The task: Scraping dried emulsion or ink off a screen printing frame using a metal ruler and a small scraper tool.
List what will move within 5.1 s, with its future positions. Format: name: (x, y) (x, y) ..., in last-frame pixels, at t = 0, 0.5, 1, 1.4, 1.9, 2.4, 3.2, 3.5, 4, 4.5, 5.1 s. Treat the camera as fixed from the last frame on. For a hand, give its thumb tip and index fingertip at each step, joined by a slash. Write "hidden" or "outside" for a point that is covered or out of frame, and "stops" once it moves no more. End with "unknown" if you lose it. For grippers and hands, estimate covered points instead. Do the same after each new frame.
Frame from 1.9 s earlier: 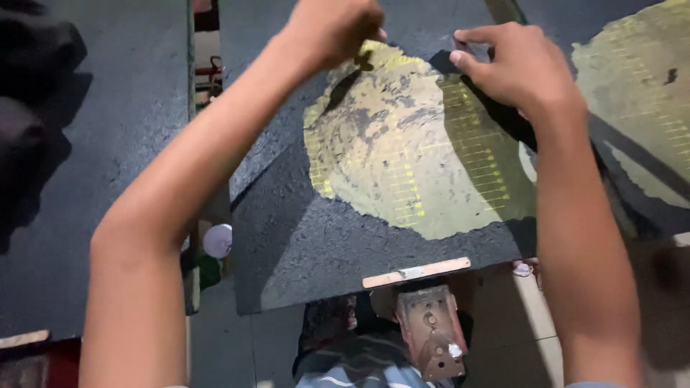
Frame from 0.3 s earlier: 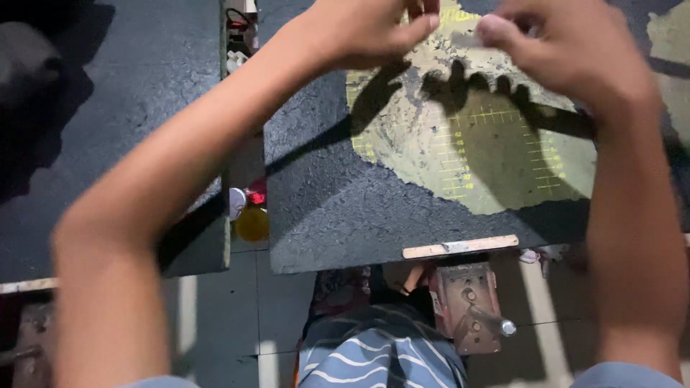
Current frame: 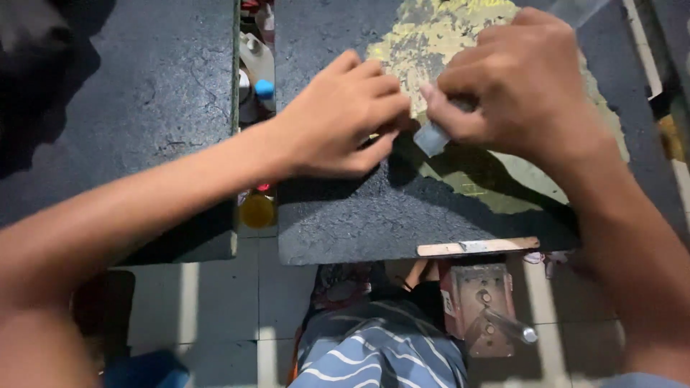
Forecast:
long metal ruler: (528, 45) (485, 80) (480, 83) (505, 36) (529, 20) (502, 38) (499, 65) (515, 32) (513, 43) (506, 31) (521, 43)
left hand: (393, 139)/(390, 125) (394, 157)/(396, 147) (390, 150)/(377, 139) (357, 68)/(340, 96) (356, 63)/(321, 106) (369, 80)/(319, 96) (366, 93)/(321, 105) (364, 157)/(336, 154) (360, 166)/(337, 154) (367, 149)/(338, 143) (369, 147)/(345, 143)
right hand: (425, 85)/(457, 107) (419, 91)/(449, 110) (411, 92)/(453, 111) (400, 109)/(434, 127) (406, 91)/(443, 117) (403, 100)/(442, 129) (392, 118)/(426, 144) (403, 105)/(437, 128) (404, 109)/(444, 140) (405, 112)/(436, 136) (397, 116)/(434, 140)

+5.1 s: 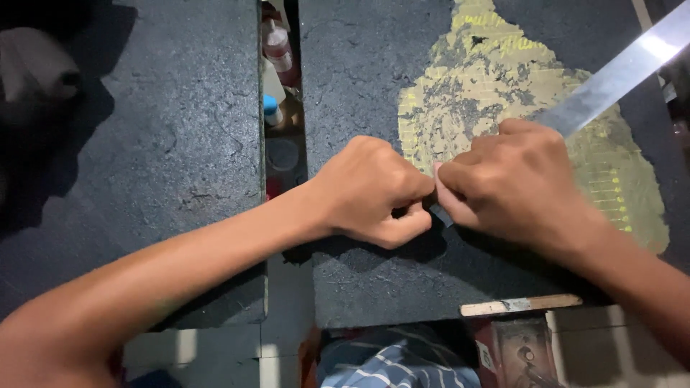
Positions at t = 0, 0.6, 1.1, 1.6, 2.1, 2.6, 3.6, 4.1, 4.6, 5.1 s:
long metal ruler: (577, 110) (572, 122) (585, 98) (569, 120) (558, 116) (571, 126) (542, 95) (541, 104) (554, 134) (549, 108)
left hand: (414, 208)/(388, 204) (411, 186)/(382, 191) (403, 188)/(373, 191) (412, 172)/(377, 181) (397, 125)/(358, 147) (396, 119)/(356, 137) (420, 179)/(391, 185) (421, 175)/(394, 183) (416, 199)/(393, 204) (418, 183)/(384, 194)
right hand: (437, 170)/(476, 197) (448, 172)/(478, 198) (441, 160)/(477, 187) (437, 164)/(473, 189) (434, 163)/(458, 186) (428, 162)/(464, 193) (436, 179)/(488, 191) (443, 187)/(485, 200) (459, 166)/(503, 191) (447, 181)/(505, 199)

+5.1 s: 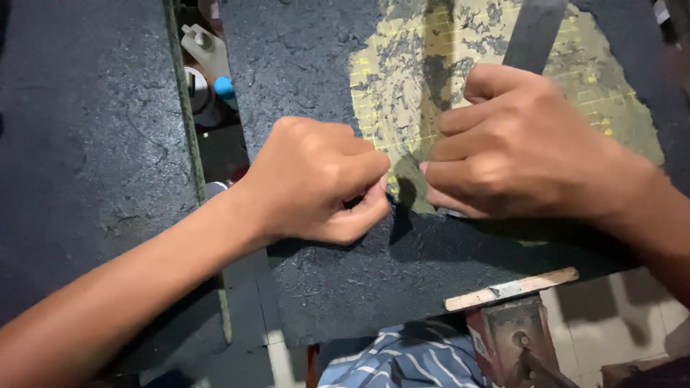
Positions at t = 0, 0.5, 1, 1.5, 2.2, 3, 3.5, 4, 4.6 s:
long metal ruler: (523, 63) (512, 67) (540, 63) (570, 64) (568, 87) (587, 73) (564, 76) (570, 86) (619, 72)
left hand: (377, 174)/(338, 194) (372, 167)/(339, 178) (372, 167)/(337, 183) (372, 165)/(339, 186) (374, 161)/(341, 177) (368, 160)/(339, 182) (384, 175)/(348, 184) (387, 172)/(351, 184) (388, 180)/(352, 192)
right hand: (412, 168)/(481, 180) (414, 173)/(473, 188) (427, 190)/(488, 205) (435, 168)/(504, 184) (440, 173)/(500, 191) (440, 156)/(503, 182) (433, 163)/(489, 188) (434, 172)/(490, 198) (441, 118)/(503, 155)

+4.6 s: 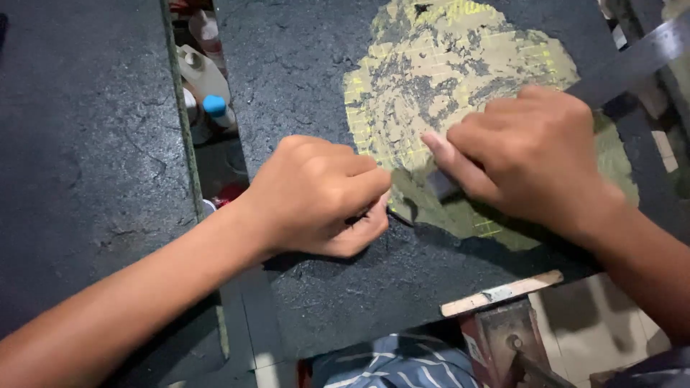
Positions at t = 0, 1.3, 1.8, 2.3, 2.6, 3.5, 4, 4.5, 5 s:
long metal ruler: (579, 97) (624, 91) outside (676, 205) (681, 215) (668, 223) (689, 227) (669, 215) (673, 216)
left hand: (380, 194)/(347, 206) (470, 237)/(446, 224) (444, 242)/(442, 231) (460, 248)/(445, 241) (444, 235)/(451, 207) (462, 247)/(486, 226) (475, 217)/(464, 238) (480, 274)/(479, 218) (455, 224)/(469, 236)
right hand: (426, 137)/(484, 170) (460, 74)/(497, 93) (499, 152)/(531, 156) (510, 164)/(521, 141) (504, 174)/(521, 155) (511, 170)/(518, 154) (519, 172)/(525, 159) (516, 169)/(529, 147) (517, 163)/(532, 150)

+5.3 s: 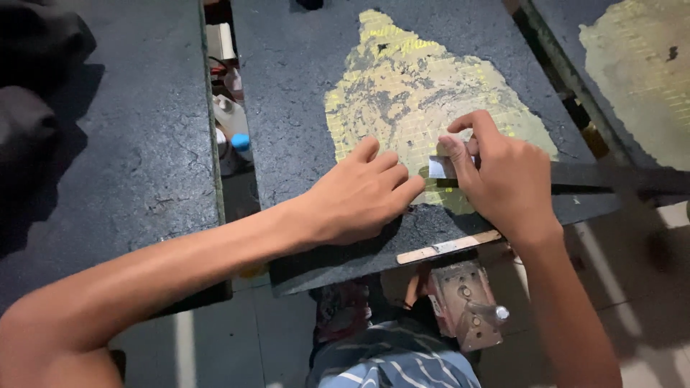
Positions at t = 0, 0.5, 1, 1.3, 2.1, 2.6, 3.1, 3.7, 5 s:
long metal ruler: (565, 174) (561, 173) (563, 176) (567, 171) (531, 142) (519, 145) (514, 131) (540, 140) (528, 155)
left hand: (399, 187)/(402, 186) (416, 227)/(406, 194) (413, 202)/(390, 188) (408, 200)/(395, 192) (381, 191)/(388, 187) (392, 188)/(387, 187) (397, 189)/(384, 183) (408, 229)/(388, 196) (412, 199)/(401, 200)
right hand: (445, 142)/(458, 134) (439, 145)/(454, 134) (441, 142)/(456, 135) (437, 149)/(455, 143) (394, 163)/(389, 144) (402, 165)/(399, 148) (401, 163)/(388, 147) (435, 120)/(433, 111) (412, 134)/(418, 116)

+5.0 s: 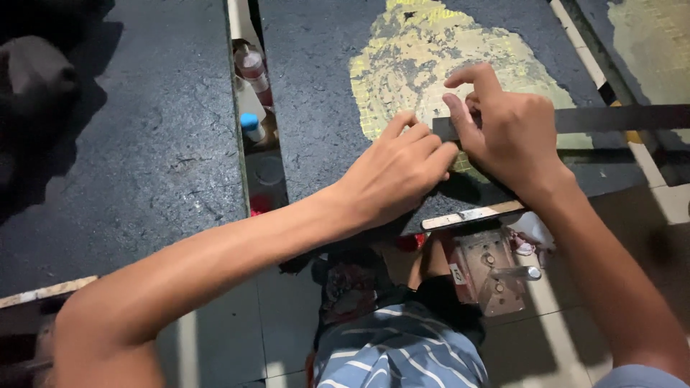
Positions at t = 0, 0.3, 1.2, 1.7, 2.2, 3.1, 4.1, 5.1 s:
long metal ruler: (569, 121) (571, 107) (565, 119) (558, 106) (472, 41) (457, 59) (502, 38) (469, 48)
left hand: (445, 166)/(436, 165) (425, 162)/(445, 152) (411, 155)/(421, 141) (383, 103)/(386, 86) (363, 113)/(354, 108) (355, 76)/(365, 76) (360, 144)/(367, 129) (367, 151)/(376, 148)
right hand: (447, 100)/(455, 82) (439, 122)/(440, 106) (441, 140)/(436, 123) (421, 137)/(437, 110) (388, 104)/(379, 95) (389, 131)/(387, 115) (391, 122)/(398, 102) (403, 83)/(452, 97)

